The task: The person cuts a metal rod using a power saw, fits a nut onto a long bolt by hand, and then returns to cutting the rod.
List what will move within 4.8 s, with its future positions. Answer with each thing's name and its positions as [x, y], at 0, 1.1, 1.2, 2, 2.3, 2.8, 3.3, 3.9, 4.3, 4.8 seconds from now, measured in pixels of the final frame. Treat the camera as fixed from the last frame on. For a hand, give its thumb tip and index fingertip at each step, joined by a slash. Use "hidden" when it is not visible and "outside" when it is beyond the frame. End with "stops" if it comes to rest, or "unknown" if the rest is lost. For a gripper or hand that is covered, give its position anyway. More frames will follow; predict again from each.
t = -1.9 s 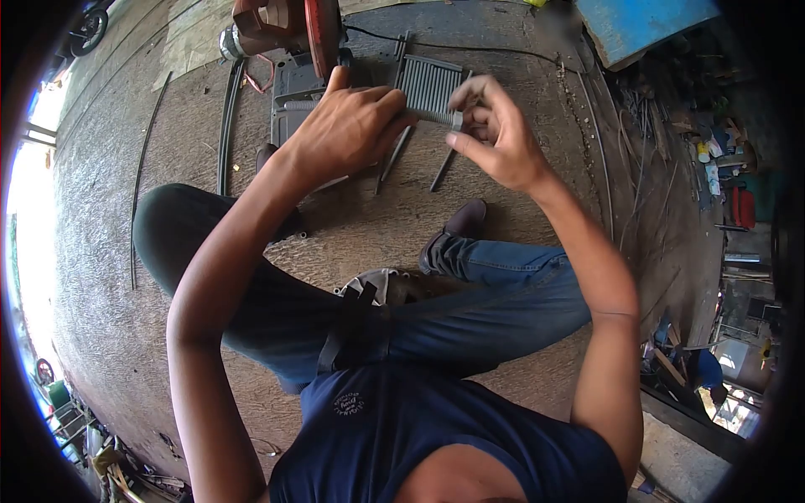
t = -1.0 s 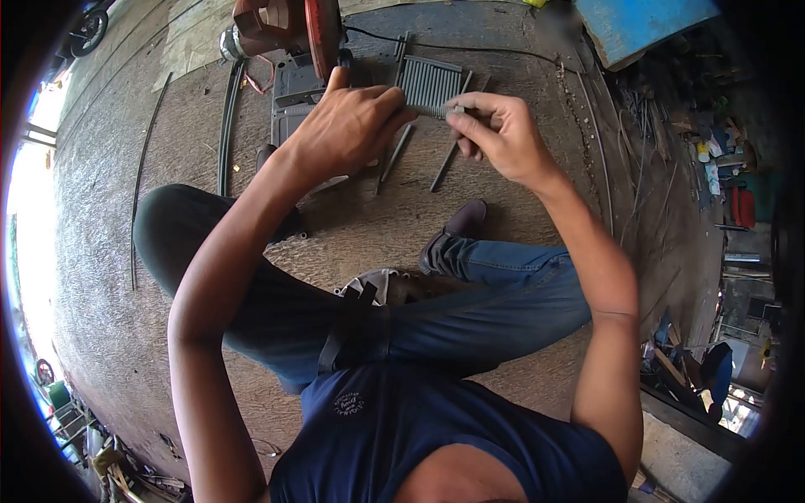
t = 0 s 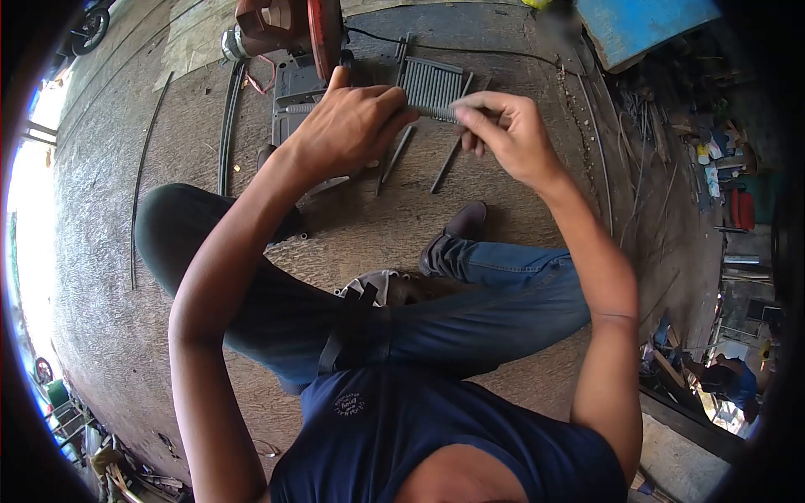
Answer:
threaded steel rod: [415, 108] [408, 104] [409, 101] outside outside outside outside outside outside [355, 0]
steel hex nut: [460, 111] [487, 96] [487, 92] [491, 20] outside outside [469, 17] [465, 16] [461, 19] [459, 28]
left hand: [411, 117]/[395, 113] [402, 110]/[386, 110] [402, 109]/[387, 108] outside outside outside outside outside outside outside
right hand: [458, 120]/[451, 118] [479, 99]/[471, 80] [490, 86]/[478, 72] [487, 36]/[486, 7] [466, 13]/outside [459, 9]/outside outside/[467, 49] [452, 36]/[459, 22] [455, 21]/[455, 12] [451, 23]/[454, 14]

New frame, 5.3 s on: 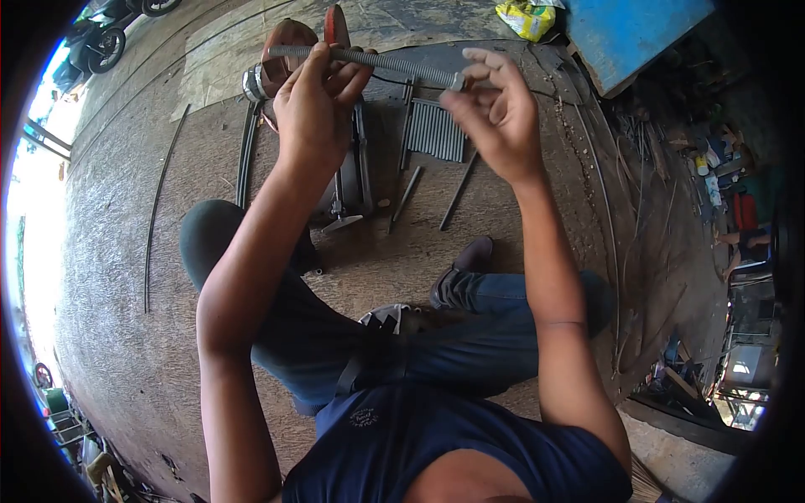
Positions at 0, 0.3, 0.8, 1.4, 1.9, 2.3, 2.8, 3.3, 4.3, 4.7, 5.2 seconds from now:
threaded steel rod: [372, 61] [372, 62] [370, 62] [368, 61] [367, 62] [364, 62] [361, 60] [360, 61] [351, 59] [390, 123] [403, 150]
steel hex nut: [458, 83] [456, 89] [453, 86] [452, 85] [452, 88] [450, 88] [449, 87] [447, 91] [442, 98] [430, 176] [423, 219]
right hand: [453, 93]/[450, 82] [472, 75]/[451, 98] [447, 103]/[444, 85] [457, 85]/[455, 76] [440, 93]/[446, 77] [451, 86]/[434, 94] [448, 91]/[438, 86] [439, 98]/[437, 87] [454, 92]/[449, 89] [416, 209]/[422, 215] [419, 221]/[425, 214]

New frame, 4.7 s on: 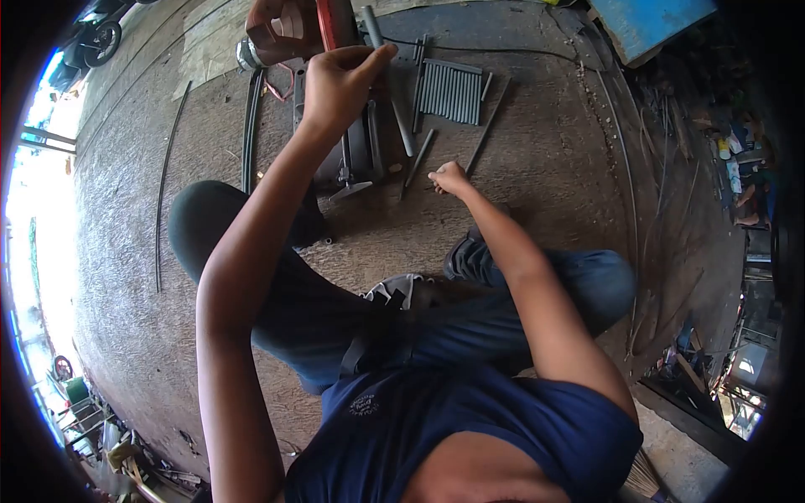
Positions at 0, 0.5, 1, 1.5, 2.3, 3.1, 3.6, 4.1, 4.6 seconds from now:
threaded steel rod: [391, 83] [409, 113] [415, 108] [437, 93] [500, 97] [501, 92] stops
steel hex nut: [442, 141] [437, 185] [436, 192] stops
left hand: [393, 50]/[386, 59] [416, 88]/[401, 91] [424, 87]/[406, 88] [435, 18]/outside [283, 1]/[272, 8] [251, 32]/[258, 2] [240, 41]/[254, 4] [222, 40]/[261, 2] [239, 39]/[253, 3]
right hand: [429, 174]/[435, 181] [433, 187]/[439, 180] [426, 113]/[417, 115] [435, 97]/[433, 91] [494, 96]/[495, 97] [486, 97]/[488, 100] stops

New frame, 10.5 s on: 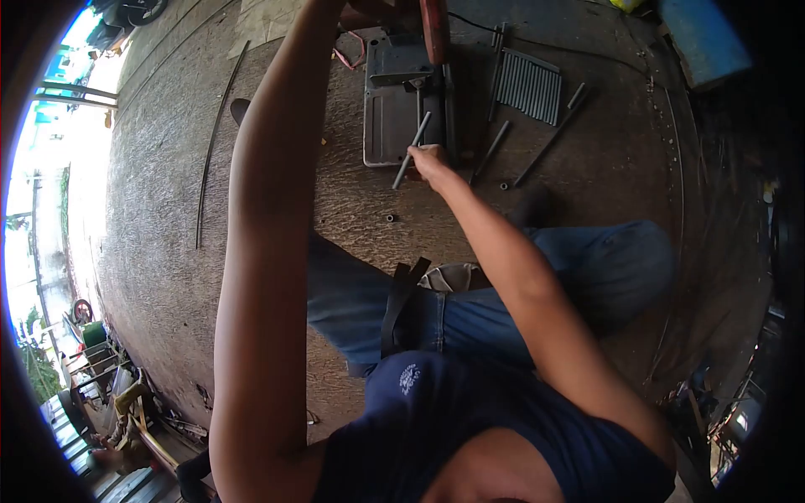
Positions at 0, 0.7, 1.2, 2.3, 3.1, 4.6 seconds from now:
threaded steel rod: [411, 151] [557, 100] [544, 97] [510, 97] [468, 109] [457, 107]
right hand: [416, 149]/[421, 163] [548, 118]/[552, 112] [542, 112]/[529, 98] [512, 106]/[503, 112] [468, 106]/[470, 117] [456, 106]/[453, 118]

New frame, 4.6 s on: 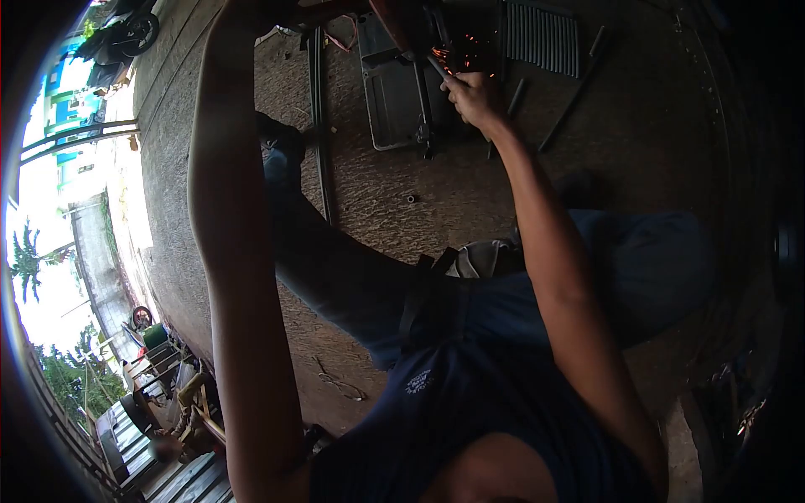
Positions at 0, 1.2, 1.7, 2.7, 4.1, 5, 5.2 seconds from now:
threaded steel rod: [447, 78] [446, 79] [464, 85] [449, 77] [449, 78] [453, 73] [453, 73]
right hand: [445, 77]/[445, 90] [441, 81]/[454, 93] [458, 83]/[452, 90] [448, 80]/[450, 73] [446, 80]/[445, 80] [457, 82]/[453, 71] [457, 83]/[451, 72]

